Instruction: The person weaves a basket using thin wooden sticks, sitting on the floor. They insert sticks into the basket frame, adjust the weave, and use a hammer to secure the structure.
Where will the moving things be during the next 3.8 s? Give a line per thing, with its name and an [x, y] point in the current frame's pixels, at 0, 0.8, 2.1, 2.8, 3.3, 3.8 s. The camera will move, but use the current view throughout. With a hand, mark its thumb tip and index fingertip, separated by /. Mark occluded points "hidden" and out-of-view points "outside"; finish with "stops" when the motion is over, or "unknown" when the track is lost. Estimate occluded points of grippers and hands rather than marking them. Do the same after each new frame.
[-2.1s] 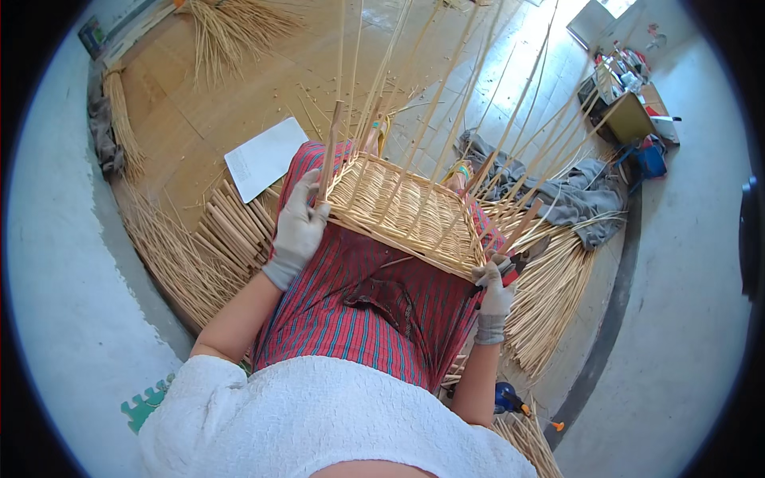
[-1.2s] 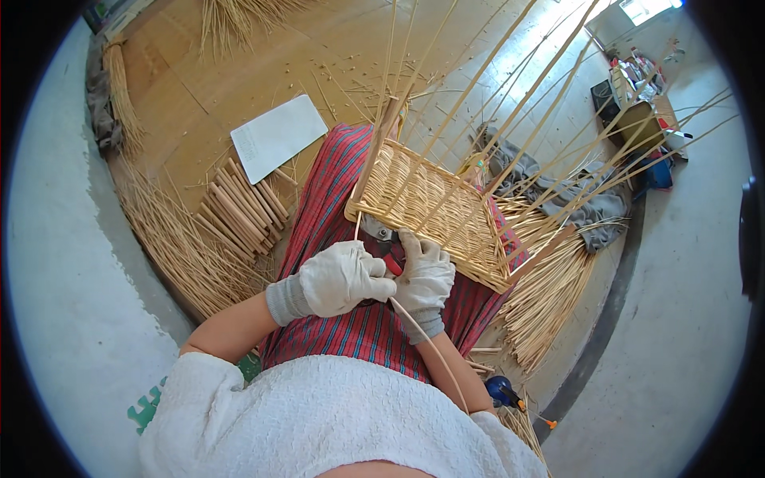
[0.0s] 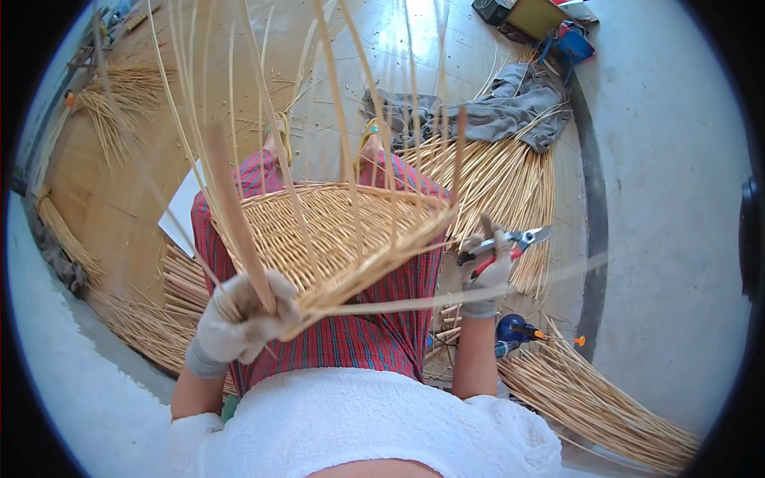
woven wicker basket: [329, 237] [320, 195] [317, 203] [314, 203] stops
red-handled pruning shears: [514, 244] [449, 195] [320, 258] [271, 247] [317, 275] [435, 261]
bunch of willow offcuts: [400, 305] [409, 279] [304, 345] [268, 342] hidden hidden
left hand: [274, 316]/[288, 283] [401, 260]/[419, 233] [309, 362]/[317, 353] [285, 365]/[287, 357] [139, 286]/[139, 271] [258, 254]/[261, 241]
right hand: [498, 232]/[491, 226] [425, 213]/[430, 202] [329, 284]/[332, 239] [275, 276]/[286, 235] [324, 298]/[324, 260] [417, 262]/[427, 247]

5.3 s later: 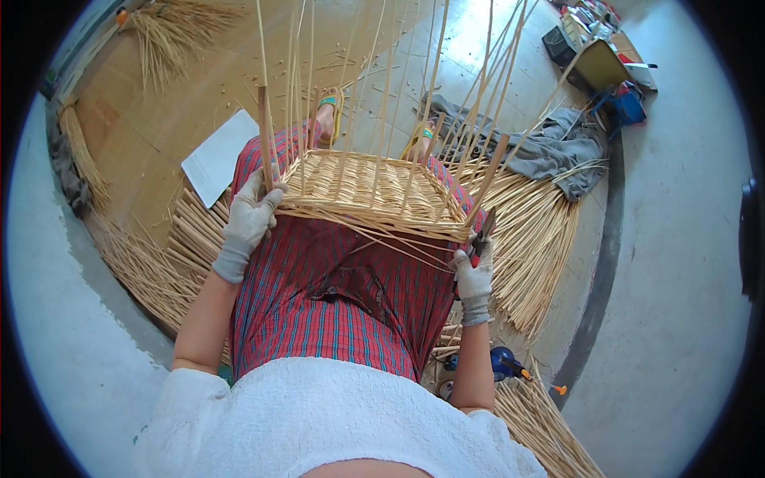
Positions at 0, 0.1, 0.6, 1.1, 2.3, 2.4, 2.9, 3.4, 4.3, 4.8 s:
woven wicker basket: [365, 191] [368, 196] [360, 190] [354, 188] [355, 188] [356, 190] [358, 185] [358, 185] [434, 183] [437, 180]
red-handled pruning shears: [482, 239] [479, 240] [430, 242] [372, 239] [322, 219] [323, 221] [318, 230] [404, 272] [417, 263] [449, 284]
bunch of willow offcuts: [400, 244] [400, 244] [353, 271] [335, 277] [331, 258] [330, 260] [295, 294] hidden hidden hidden
single willow offcut: hidden hidden hidden hidden hidden hidden hidden hidden [416, 188] [447, 231]
left hand: [279, 191]/[272, 168] [294, 196]/[277, 155] [360, 324]/[371, 322] [347, 339]/[360, 331] [354, 320]/[371, 316] [355, 321]/[371, 316] [358, 361]/[386, 349] [175, 297]/[161, 289] [469, 210]/[457, 216] [458, 207]/[449, 218]
right hand: [460, 250]/[471, 235] [459, 255]/[469, 240] [437, 267]/[456, 229] [386, 262]/[389, 223] [324, 247]/[342, 216] [324, 247]/[341, 215] [323, 250]/[333, 225] [389, 281]/[385, 276] [423, 253]/[400, 256] [435, 280]/[440, 273]

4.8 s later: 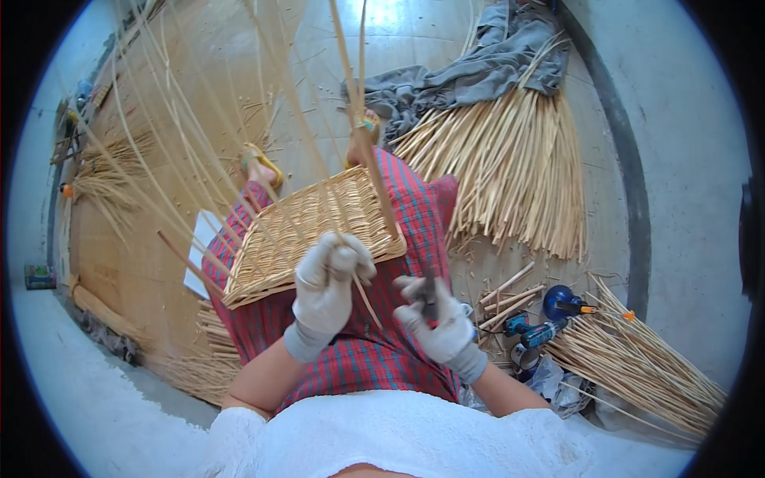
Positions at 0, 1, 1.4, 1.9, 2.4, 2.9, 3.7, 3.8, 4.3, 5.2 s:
woven wicker basket: [313, 232] [304, 227] [254, 231] [307, 300] [300, 251] [302, 258] [293, 261] [294, 266] stops
red-handled pruning shears: [428, 293] [455, 257] hidden hidden hidden hidden [440, 316] stops
left hand: [344, 252]/[361, 253] [392, 246]/[392, 211] [325, 204]/[307, 165] [298, 419]/[242, 356] [244, 294]/[230, 276] [232, 317]/[228, 300] [203, 317]/[195, 315] [201, 322]/[192, 321] [201, 315]/[191, 315] [201, 308]/[192, 308]
right hand: [399, 307]/[404, 295] [444, 265]/[455, 263] [447, 283]/[456, 280] [453, 203]/[443, 199] [390, 276]/[413, 221] [385, 308]/[403, 263] [444, 199]/[448, 189] [440, 188]/[443, 175] [489, 214]/[484, 193] [469, 208]/[466, 199]

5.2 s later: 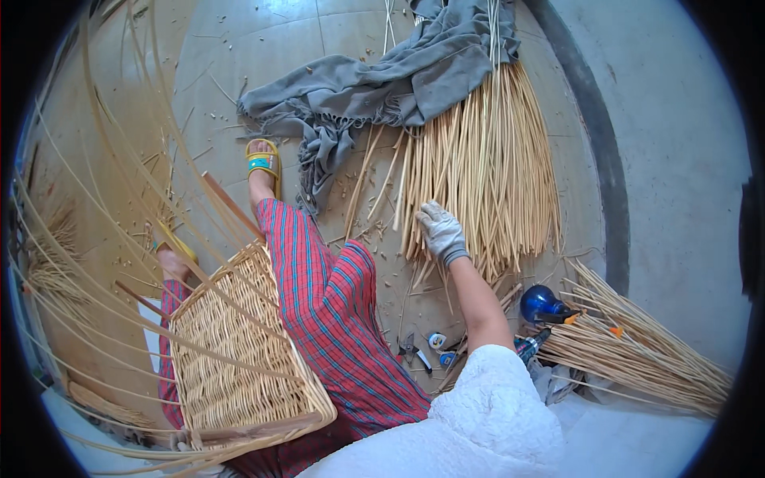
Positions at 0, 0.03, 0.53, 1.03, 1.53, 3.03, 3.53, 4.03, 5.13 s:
woven wicker basket: [243, 353] [243, 351] [249, 349] [247, 344] [237, 425] [215, 436] [222, 421] [229, 426] [216, 428]
long willow weaving stick: hidden hidden [387, 174] [408, 161] [348, 315] [451, 246] [388, 215] [391, 225] [394, 225]
left hand: [178, 427]/[171, 424] [178, 426]/[170, 424] [180, 432]/[173, 429] [178, 427]/[171, 421] outside/[253, 464] [284, 401]/[271, 380] [298, 383]/[299, 376] [287, 384]/[286, 376] [337, 369]/[325, 361]
right hand: [420, 226]/[416, 213] [421, 225]/[417, 214] [367, 200]/[375, 198] [405, 209]/[404, 206] [308, 440]/[296, 429] [386, 341]/[381, 332] [320, 340]/[329, 331] [349, 265]/[352, 265] [263, 335]/[263, 350]

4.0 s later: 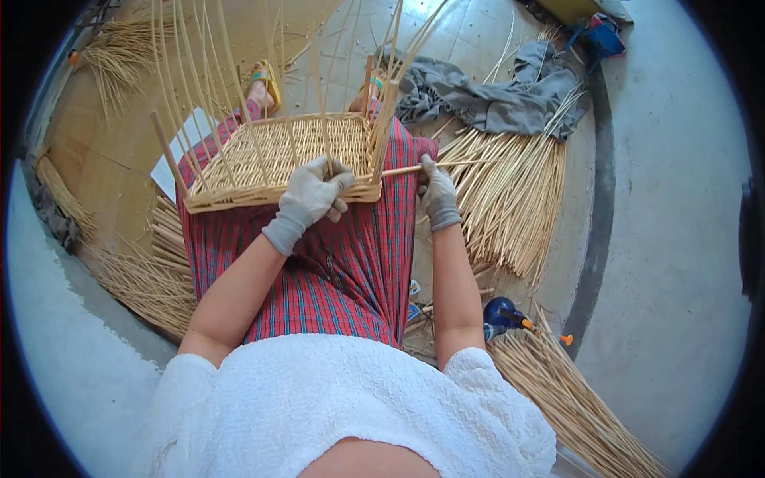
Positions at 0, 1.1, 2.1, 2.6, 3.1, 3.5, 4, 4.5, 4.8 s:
woven wicker basket: [287, 159] [267, 158] [289, 164] [280, 171] [260, 177] [284, 158] [306, 158] [321, 171] [287, 159]
long willow weaving stick: [442, 165] [453, 152] [484, 128] [524, 155] [227, 254] [212, 176] [327, 79] [435, 107] [401, 53]
left hand: [347, 174]/[345, 174] [379, 197]/[377, 184] [361, 196]/[374, 144] [357, 191]/[373, 145] [328, 187]/[323, 157] [274, 160]/[279, 166] [371, 61]/[366, 53] [399, 96]/[406, 61] [295, 199]/[314, 169]
right hand: [420, 151]/[418, 157] [398, 108]/[370, 128] [480, 136]/[462, 120] [506, 168]/[470, 176] [328, 169]/[351, 139] [348, 154]/[366, 151] [354, 155]/[378, 154] [384, 149]/[389, 141] [369, 139]/[381, 135]

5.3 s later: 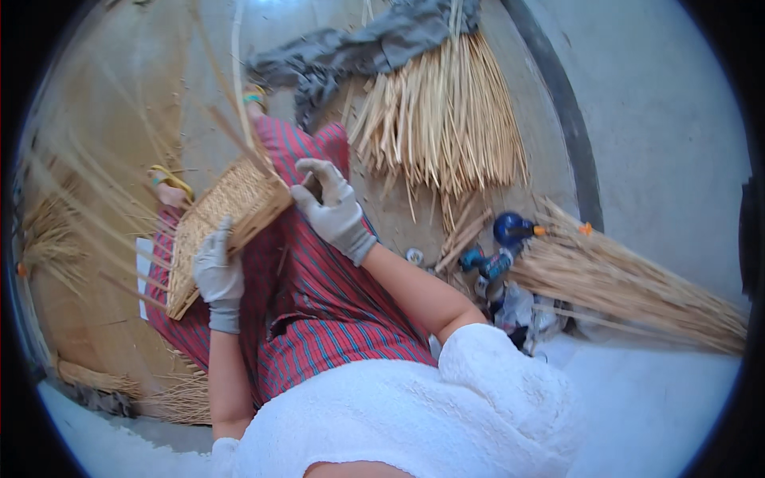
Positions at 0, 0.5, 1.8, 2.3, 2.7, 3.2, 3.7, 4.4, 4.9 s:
small tape measure: [415, 257] [411, 258] [304, 205] [303, 211] [304, 213] [386, 230] [390, 263] stops
left hand: [236, 251]/[226, 217] [233, 251]/[212, 220] [235, 268]/[218, 256] [219, 256]/[201, 243] [215, 258]/[201, 247] [239, 261]/[224, 238] [338, 286]/[338, 281] [331, 310]/[341, 301] [335, 304]/[345, 299]
right hand: [299, 192]/[305, 170] [400, 265]/[416, 252] [292, 178]/[294, 192] [288, 182]/[292, 194] [289, 183]/[295, 194] [377, 218]/[385, 217] [358, 122]/[382, 111] [361, 110]/[365, 111] [354, 114]/[383, 96]

